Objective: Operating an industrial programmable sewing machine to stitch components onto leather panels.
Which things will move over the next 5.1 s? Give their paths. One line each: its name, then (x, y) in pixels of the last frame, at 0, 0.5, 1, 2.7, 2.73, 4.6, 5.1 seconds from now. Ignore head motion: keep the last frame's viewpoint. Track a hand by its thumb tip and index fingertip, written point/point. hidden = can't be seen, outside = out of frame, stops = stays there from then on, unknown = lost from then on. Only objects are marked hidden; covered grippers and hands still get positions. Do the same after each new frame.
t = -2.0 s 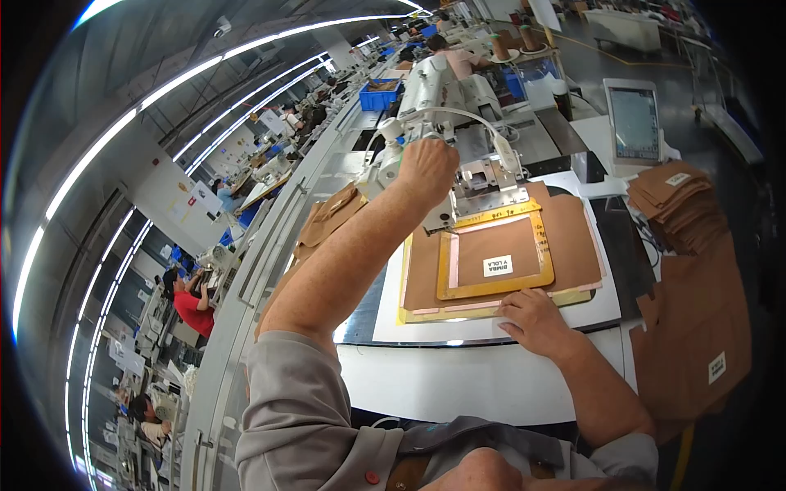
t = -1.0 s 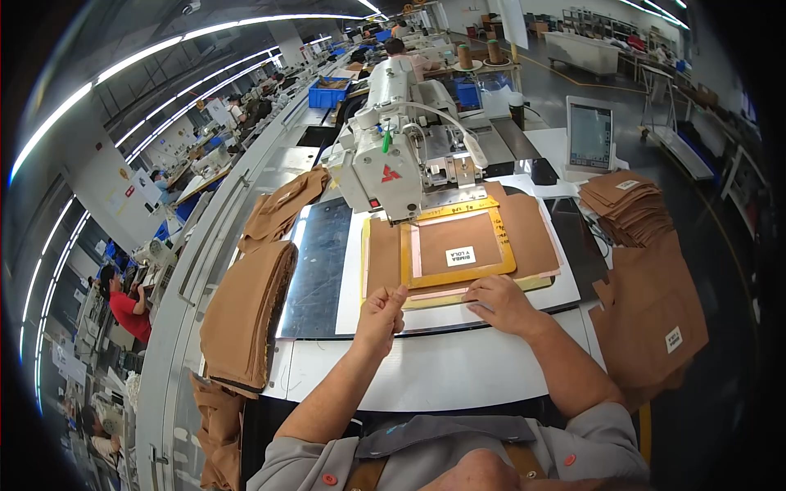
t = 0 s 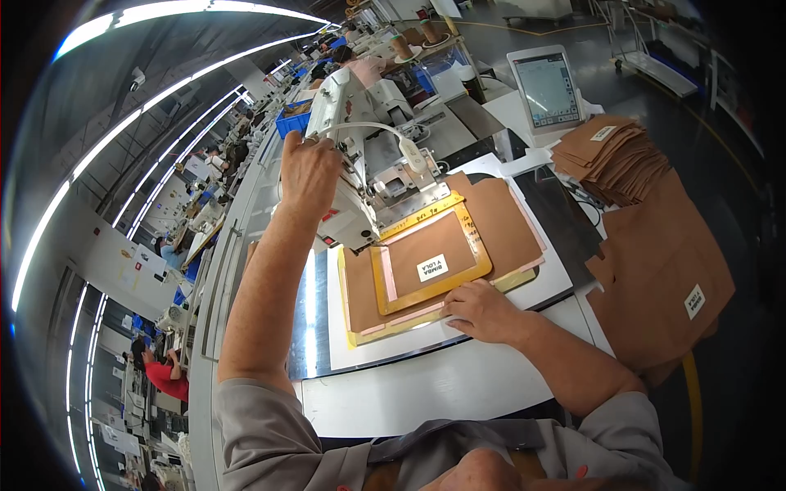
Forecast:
thin sewing thread: (322, 139) (325, 142) (338, 144) (374, 203) (373, 203) (438, 353) (442, 359)
left hand: (336, 159)/(331, 167) (332, 164)/(330, 174) (343, 181)/(344, 178) (422, 386)/(422, 386) (420, 385)/(420, 386) (427, 361)/(425, 358) (435, 361)/(432, 359)
right hand: (452, 325)/(447, 316) (450, 325)/(447, 317) (448, 326)/(444, 317) (376, 201)/(378, 209) (374, 203)/(377, 211) (375, 229)/(379, 236) (371, 235)/(372, 240)

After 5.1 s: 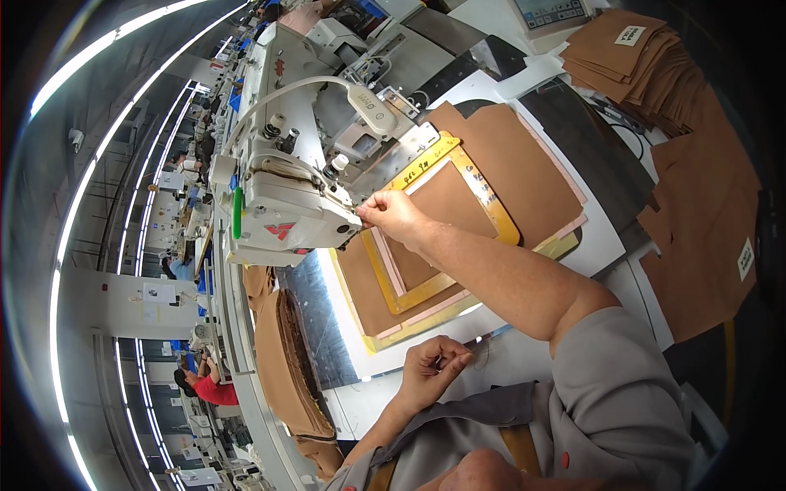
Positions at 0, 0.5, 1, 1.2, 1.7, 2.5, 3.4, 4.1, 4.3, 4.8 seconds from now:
thin sewing thread: (475, 350) (475, 350) (472, 340) (463, 352) (466, 314) (404, 364) (448, 368) (446, 332) (453, 327) (456, 335)
dark thread snips: (602, 107) (602, 107) (602, 107) (602, 107) (602, 107) (602, 107) (618, 130) (464, 345) (473, 345) (530, 289)
left hand: (467, 357)/(464, 355) (465, 356)/(464, 354) (464, 347)/(459, 348) (458, 359)/(454, 360) (439, 369)/(433, 354) (401, 366)/(396, 374) (444, 374)/(441, 374) (439, 336)/(438, 330) (448, 336)/(446, 332) (447, 346)/(446, 342)
right hand: (353, 212)/(357, 218) (366, 207)/(369, 211) (369, 209)/(374, 209) (372, 213)/(373, 211) (474, 318)/(476, 314) (618, 131)/(615, 129) (635, 134)/(635, 127) (460, 332)/(456, 340) (464, 322)/(460, 331) (516, 280)/(515, 284)

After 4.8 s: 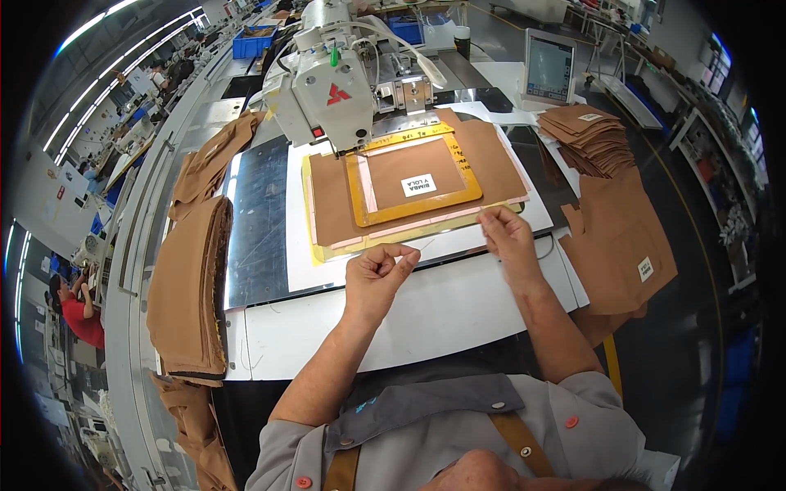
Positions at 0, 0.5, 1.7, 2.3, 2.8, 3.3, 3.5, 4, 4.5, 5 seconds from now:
thin sewing thread: (425, 247) (432, 415) (419, 258) (389, 137) (375, 144) (372, 147) (372, 148) (368, 153) (362, 155) (354, 158)
dark thread snips: (494, 221) (544, 202) (551, 210) stops
left hand: (415, 255)/(411, 255) (418, 412)/(423, 398) (380, 206)/(380, 202) (402, 209)/(393, 213) (401, 204)/(390, 194) (401, 205)/(391, 201) (401, 206)/(392, 201) (361, 175)/(358, 169) (354, 174)/(350, 166) (351, 165)/(345, 163)
right hand: (484, 214)/(477, 223) (540, 201)/(546, 185) (465, 340)/(455, 328) (390, 139)/(394, 143) (373, 142)/(378, 144) (372, 146)/(373, 148) (372, 148)/(373, 150) (371, 151)/(373, 152) (371, 150)/(368, 146) (364, 151)/(357, 148)

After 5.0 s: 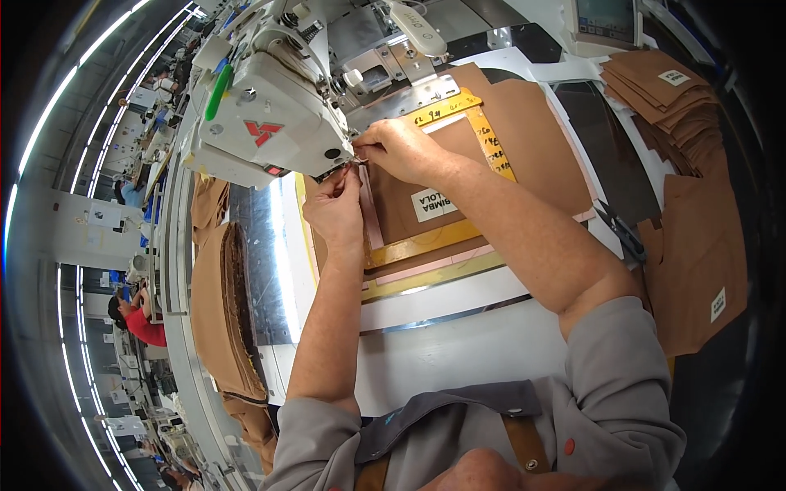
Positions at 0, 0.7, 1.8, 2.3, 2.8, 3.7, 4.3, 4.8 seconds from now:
thin sewing thread: (354, 160) (353, 160) (299, 272) (308, 266) (308, 269) (312, 262) (317, 256) (322, 240)
left hand: (351, 169)/(346, 165) (350, 165)/(347, 169) (265, 356)/(264, 356) (270, 354)/(267, 353) (268, 354)/(265, 353) (266, 351)/(262, 349) (270, 341)/(274, 341) (282, 329)/(277, 325)
right hand: (362, 152)/(354, 147) (358, 152)/(353, 146) (369, 158)/(364, 152) (372, 154)/(366, 150) (378, 135)/(378, 131) (361, 159)/(366, 148) (370, 159)/(373, 152) (399, 145)/(405, 137)

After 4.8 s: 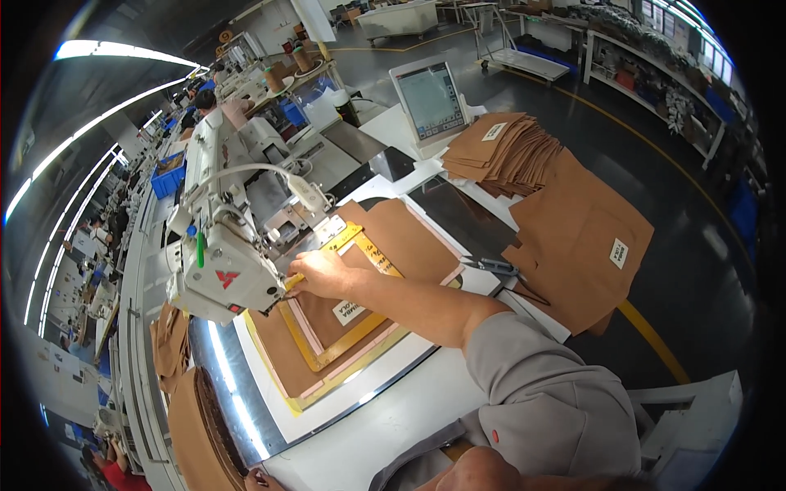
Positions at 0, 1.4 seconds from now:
left hand: (266, 470)/(259, 468) (289, 458)/(274, 455)
right hand: (302, 287)/(304, 280) (476, 18)/(469, 22)

